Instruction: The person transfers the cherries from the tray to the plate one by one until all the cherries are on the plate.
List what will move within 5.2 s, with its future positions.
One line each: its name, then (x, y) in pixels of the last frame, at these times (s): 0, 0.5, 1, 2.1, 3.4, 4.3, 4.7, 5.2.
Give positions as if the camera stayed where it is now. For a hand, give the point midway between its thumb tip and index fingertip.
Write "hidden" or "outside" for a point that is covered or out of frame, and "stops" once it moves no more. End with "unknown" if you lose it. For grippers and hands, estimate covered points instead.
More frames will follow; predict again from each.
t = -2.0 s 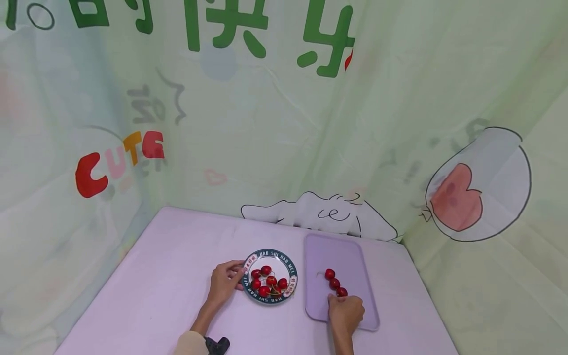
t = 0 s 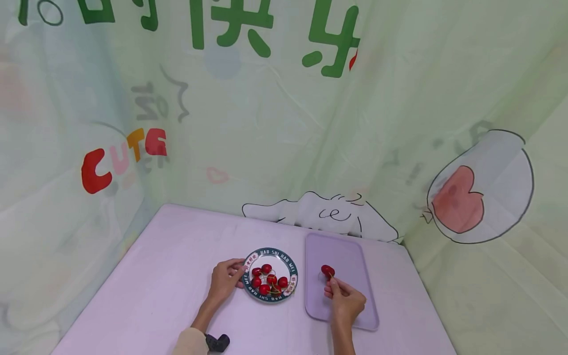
red cherry: (325, 268) (316, 266) (308, 266) (284, 266) (278, 272) stops
right hand: (347, 277) (338, 273) (328, 272) (307, 271) (299, 275) (303, 274) (312, 271) (326, 269)

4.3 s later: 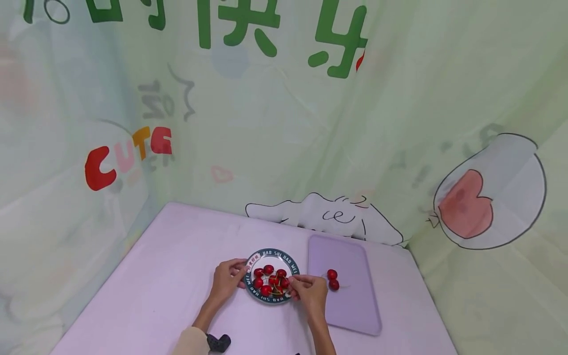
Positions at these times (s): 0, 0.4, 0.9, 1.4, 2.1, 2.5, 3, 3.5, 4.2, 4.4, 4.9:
right hand: (305, 276) (314, 273) (329, 272) (345, 271) (364, 273) (369, 281) (366, 285) (363, 283) stops

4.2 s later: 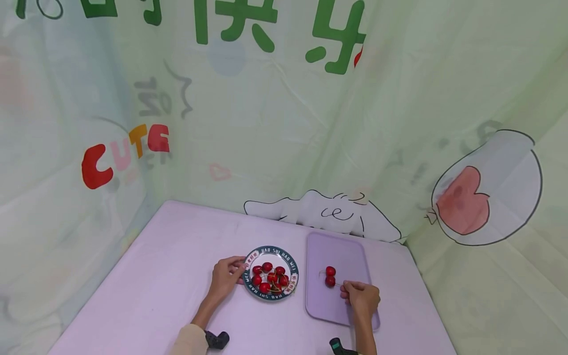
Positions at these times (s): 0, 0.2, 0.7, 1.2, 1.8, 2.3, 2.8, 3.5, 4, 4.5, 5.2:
red cherry: (330, 281) (330, 281) (329, 278) (330, 278) (328, 280) (325, 278) (318, 277) (307, 274) (297, 271) (293, 268) (289, 270)
right hand: (361, 281) (360, 281) (359, 279) (359, 278) (356, 276) (352, 274) (345, 272) (333, 269) (324, 267) (319, 266) (314, 270)

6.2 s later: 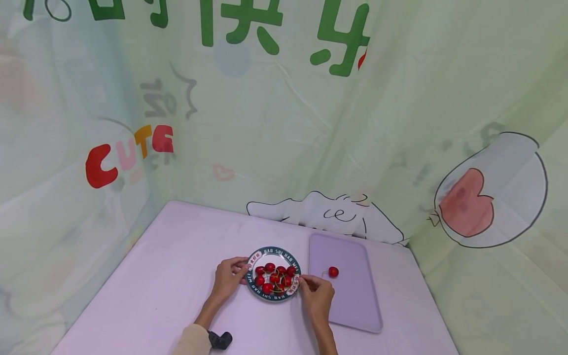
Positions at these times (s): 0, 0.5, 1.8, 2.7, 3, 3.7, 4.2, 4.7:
right hand: (314, 276) (314, 278) (327, 276) (337, 275) stops

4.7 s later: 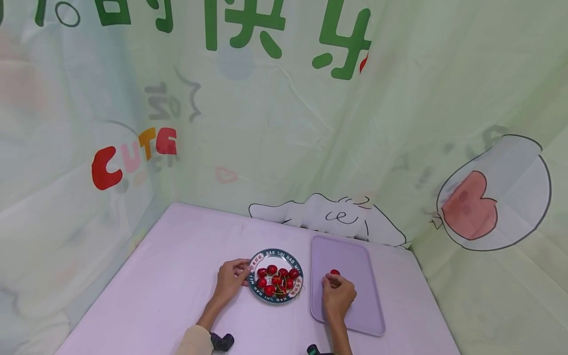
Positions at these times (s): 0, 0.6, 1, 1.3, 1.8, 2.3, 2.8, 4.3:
red cherry: (335, 273) (328, 274) (322, 275) (321, 275) (320, 274) (318, 272) (315, 272) (296, 263)
right hand: (339, 276) (342, 270) (342, 270) (342, 269) (340, 267) (340, 266) (337, 266) (317, 258)

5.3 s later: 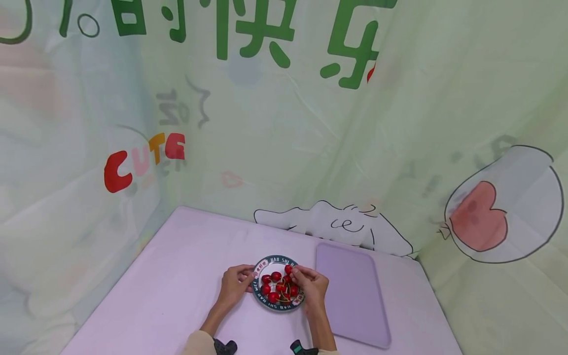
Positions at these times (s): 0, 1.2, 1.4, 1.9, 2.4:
right hand: (309, 267) (321, 274) (321, 277) stops

